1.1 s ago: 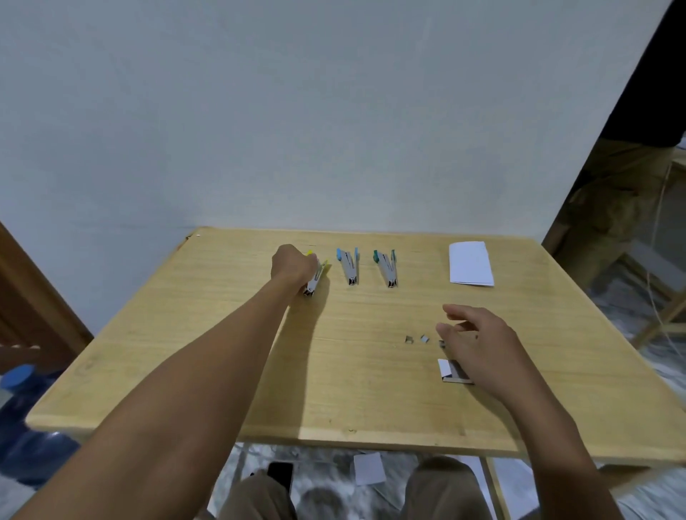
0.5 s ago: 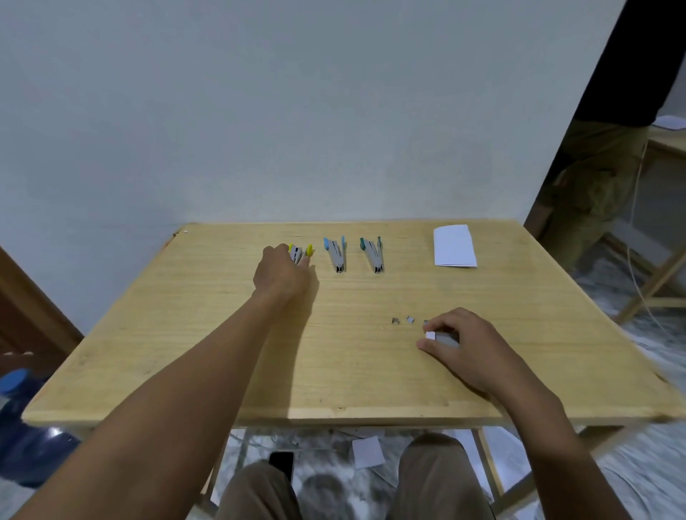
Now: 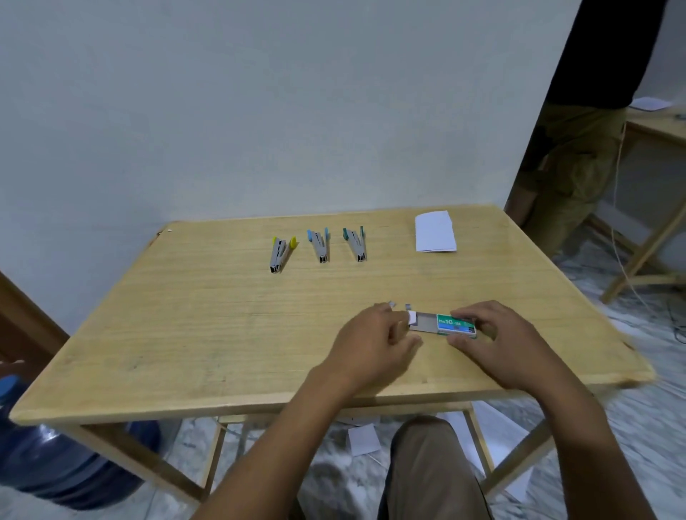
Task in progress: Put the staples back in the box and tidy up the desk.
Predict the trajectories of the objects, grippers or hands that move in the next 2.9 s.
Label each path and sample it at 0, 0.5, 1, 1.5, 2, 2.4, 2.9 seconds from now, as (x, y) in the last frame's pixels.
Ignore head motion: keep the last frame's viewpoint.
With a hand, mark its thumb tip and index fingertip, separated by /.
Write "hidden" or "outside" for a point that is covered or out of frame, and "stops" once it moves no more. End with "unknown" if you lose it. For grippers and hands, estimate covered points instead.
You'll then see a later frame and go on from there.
green and blue staple box: (447, 325) (446, 326) (437, 323) (449, 324) (425, 335) (423, 337) (411, 346)
left hand: (419, 332)/(409, 335) (422, 320)/(423, 328) (406, 294)/(404, 284) (413, 312)/(416, 312) (390, 338)/(393, 314) (385, 340)/(394, 330) (381, 344)/(390, 334)
right hand: (449, 336)/(448, 311) (452, 334)/(449, 314) (439, 327)/(436, 300) (452, 326)/(447, 302) (428, 336)/(422, 308) (430, 339)/(421, 315) (417, 348)/(411, 318)

